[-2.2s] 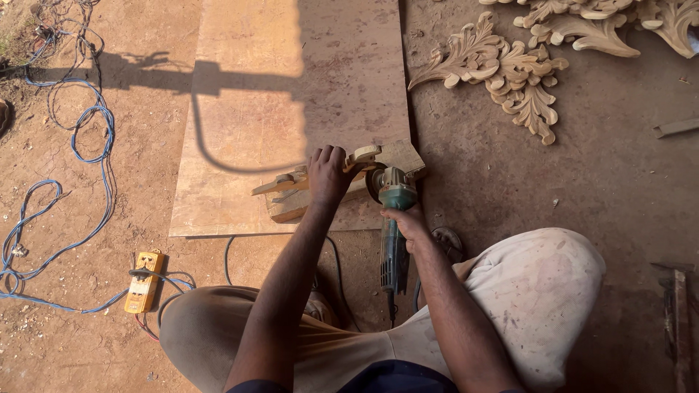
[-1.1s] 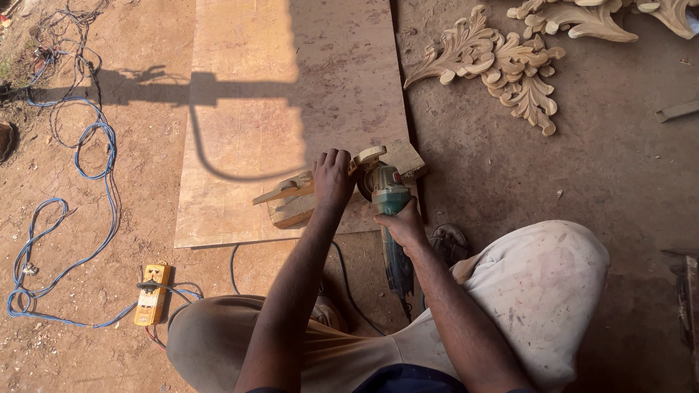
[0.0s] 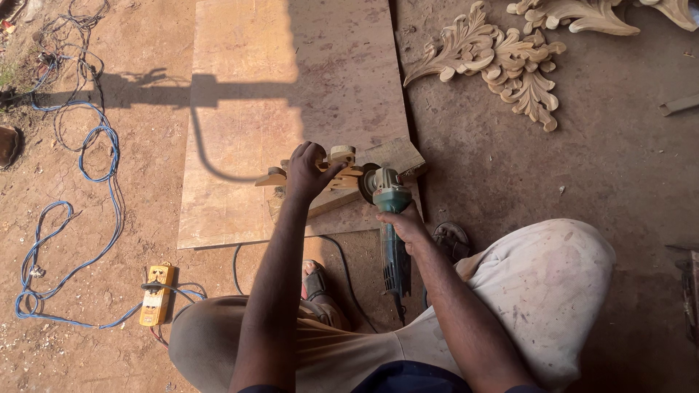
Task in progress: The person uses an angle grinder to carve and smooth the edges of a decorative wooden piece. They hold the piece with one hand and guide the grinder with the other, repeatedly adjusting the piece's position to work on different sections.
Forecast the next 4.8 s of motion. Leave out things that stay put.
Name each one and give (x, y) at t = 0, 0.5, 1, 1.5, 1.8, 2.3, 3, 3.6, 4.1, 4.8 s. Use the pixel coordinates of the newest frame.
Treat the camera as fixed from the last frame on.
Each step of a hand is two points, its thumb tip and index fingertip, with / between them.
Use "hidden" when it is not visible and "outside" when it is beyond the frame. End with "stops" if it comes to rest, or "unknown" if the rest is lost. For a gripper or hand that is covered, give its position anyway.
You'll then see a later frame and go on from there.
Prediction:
green angle grinder: (393, 214) (395, 221) (372, 232) (366, 236) (365, 236) (361, 238) (370, 235) (393, 225) (409, 223) (409, 224)
carved wooden leaf ornament: (310, 172) (305, 182) (296, 176) (305, 178) (307, 177) (295, 177) (289, 181) (305, 177) (316, 175) (316, 175)
left hand: (344, 167)/(322, 161) (281, 151)/(292, 160) (278, 163)/(289, 162) (298, 172)/(298, 178) (299, 173)/(304, 179) (274, 161)/(282, 167) (260, 159)/(270, 169) (281, 146)/(293, 161) (340, 147)/(338, 162) (333, 145)/(334, 164)
right hand: (379, 219)/(384, 206) (379, 226)/(400, 200) (361, 244)/(384, 207) (359, 251)/(377, 213) (358, 252)/(373, 213) (355, 254)/(371, 214) (360, 248)/(380, 207) (378, 230)/(403, 198) (394, 227)/(423, 195) (395, 229)/(416, 201)

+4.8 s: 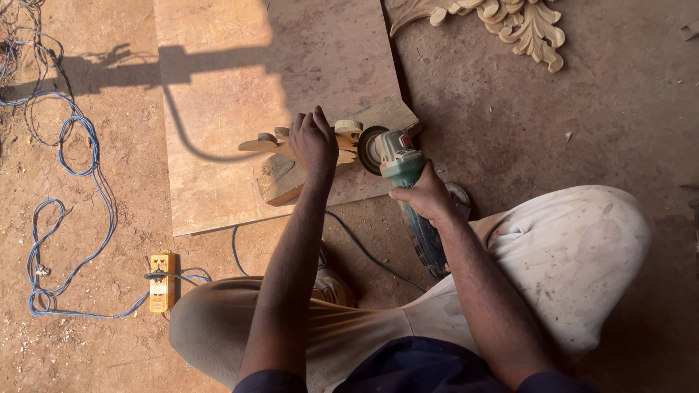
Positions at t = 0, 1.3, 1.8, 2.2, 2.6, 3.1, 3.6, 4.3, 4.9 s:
green angle grinder: (408, 187) (415, 186) (395, 189) (392, 187) (392, 187) (393, 184) (391, 183) (399, 184) (413, 172)
left hand: (317, 108)/(322, 128) (341, 113)/(339, 129) (290, 107)/(304, 131) (279, 110)/(297, 133) (279, 108)/(297, 130) (287, 107)/(302, 130) (292, 109)/(306, 132) (310, 109)/(316, 132) (330, 111)/(323, 118)
right hand: (393, 194)/(415, 160) (400, 193)/(423, 160) (382, 187)/(386, 179) (376, 190)/(383, 168) (377, 189)/(383, 176) (377, 189)/(382, 172) (373, 186)/(379, 164) (382, 185)/(401, 157) (400, 173)/(404, 155)

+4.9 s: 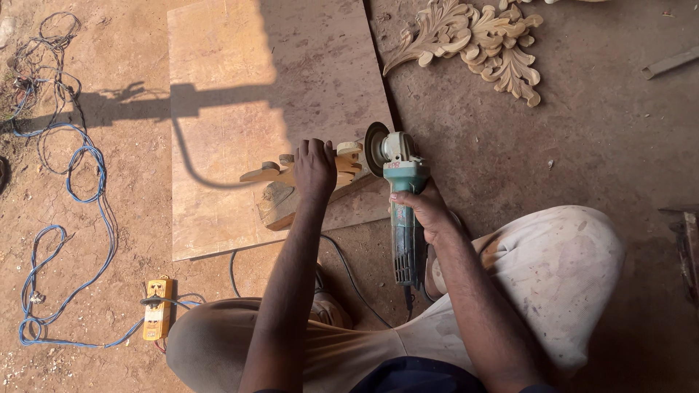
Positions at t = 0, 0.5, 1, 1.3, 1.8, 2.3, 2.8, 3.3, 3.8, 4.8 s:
green angle grinder: (404, 196) (400, 202) (425, 188) (412, 194) (391, 208) (401, 197) (398, 197) (391, 200) (396, 191) (390, 193)
carved wooden leaf ornament: (306, 169) (306, 166) (309, 172) (271, 177) (262, 175) (245, 180) (252, 177) (251, 174) (244, 200) (240, 210)
left hand: (329, 143)/(322, 149) (330, 140)/(319, 145) (333, 160)/(316, 156) (301, 163)/(288, 162) (293, 175)/(277, 168) (287, 165)/(274, 162) (293, 170)/(281, 164) (293, 171)/(278, 164) (293, 175)/(289, 173) (298, 185)/(294, 175)
right hand: (393, 197)/(396, 182) (389, 198)/(390, 190) (407, 190)/(417, 162) (395, 202)/(409, 167) (380, 219)/(375, 193) (382, 210)/(400, 166) (381, 207)/(388, 172) (383, 207)/(379, 190) (377, 201)/(401, 162) (373, 201)/(390, 168)

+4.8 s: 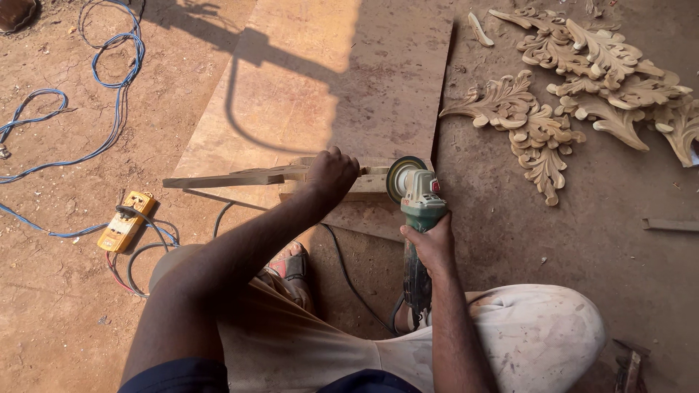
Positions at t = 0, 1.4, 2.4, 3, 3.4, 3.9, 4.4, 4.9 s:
green angle grinder: (421, 227) (391, 241) (385, 239) (383, 236) (383, 237) (390, 241) (389, 246) (424, 230)
carved wooden leaf ornament: (277, 176) (279, 205) (282, 207) (284, 207) (279, 210) (269, 211) (268, 212) (340, 190)
left hand: (340, 180)/(341, 170) (337, 207)/(335, 207) (341, 211)/(342, 212) (340, 214)/(341, 213) (338, 210)/(337, 211) (333, 206)/(331, 208) (332, 207)/(330, 208) (348, 180)/(331, 172)
right hand: (404, 227)/(429, 207) (377, 245)/(404, 223) (378, 251)/(407, 220) (379, 252)/(405, 221) (378, 253)/(405, 226) (383, 250)/(411, 226) (379, 253)/(411, 232) (413, 225)/(428, 212)

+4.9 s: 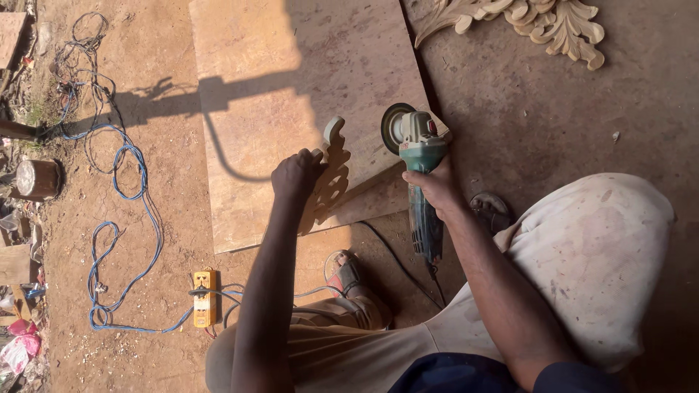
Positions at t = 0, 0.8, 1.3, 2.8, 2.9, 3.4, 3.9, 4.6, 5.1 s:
green angle grinder: (422, 175) (420, 167) (426, 161) (419, 186) (422, 187) (422, 193) (417, 194) (414, 194) (425, 192)
carved wooden leaf ornament: (325, 178) (288, 151) (292, 182) (313, 178) stops
left hand: (326, 165)/(309, 166) (269, 162)/(253, 150) (315, 187)/(307, 182) (322, 179)/(318, 165) (323, 179)/(310, 165) (334, 166)/(333, 166) (336, 164)/(336, 167) (342, 167)/(341, 169) (343, 166)/(341, 168)
right hand: (406, 177)/(419, 153) (403, 167)/(418, 140) (408, 160)/(424, 134) (402, 186)/(414, 163) (406, 185)/(426, 163) (406, 193)/(433, 171) (400, 196)/(427, 172) (397, 196)/(429, 169) (406, 193)/(436, 170)

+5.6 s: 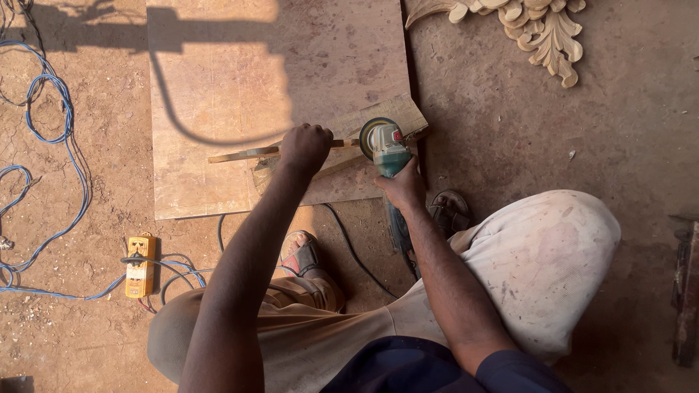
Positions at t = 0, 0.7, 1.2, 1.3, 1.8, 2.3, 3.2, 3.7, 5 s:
green angle grinder: (393, 179) (399, 183) (399, 182) (397, 182) (404, 180) (393, 179) (415, 181) (416, 172) (415, 166)
carved wooden leaf ornament: (284, 150) (285, 150) (287, 150) (286, 149) (287, 150) (283, 150) (288, 146) (295, 154) (305, 140)
left hand: (322, 144)/(319, 144) (322, 143)/(320, 144) (321, 143)/(319, 143) (322, 142)/(320, 142) (319, 142)/(317, 143) (320, 141)/(319, 142) (322, 137)/(319, 141) (335, 142)/(334, 140) (381, 150)/(376, 128)
right hand: (376, 181)/(412, 156) (380, 182)/(410, 161) (382, 182)/(407, 161) (381, 183)/(406, 163) (386, 181)/(403, 160) (378, 186)/(410, 149) (397, 180)/(430, 160) (401, 181)/(435, 153) (395, 180)/(438, 152)

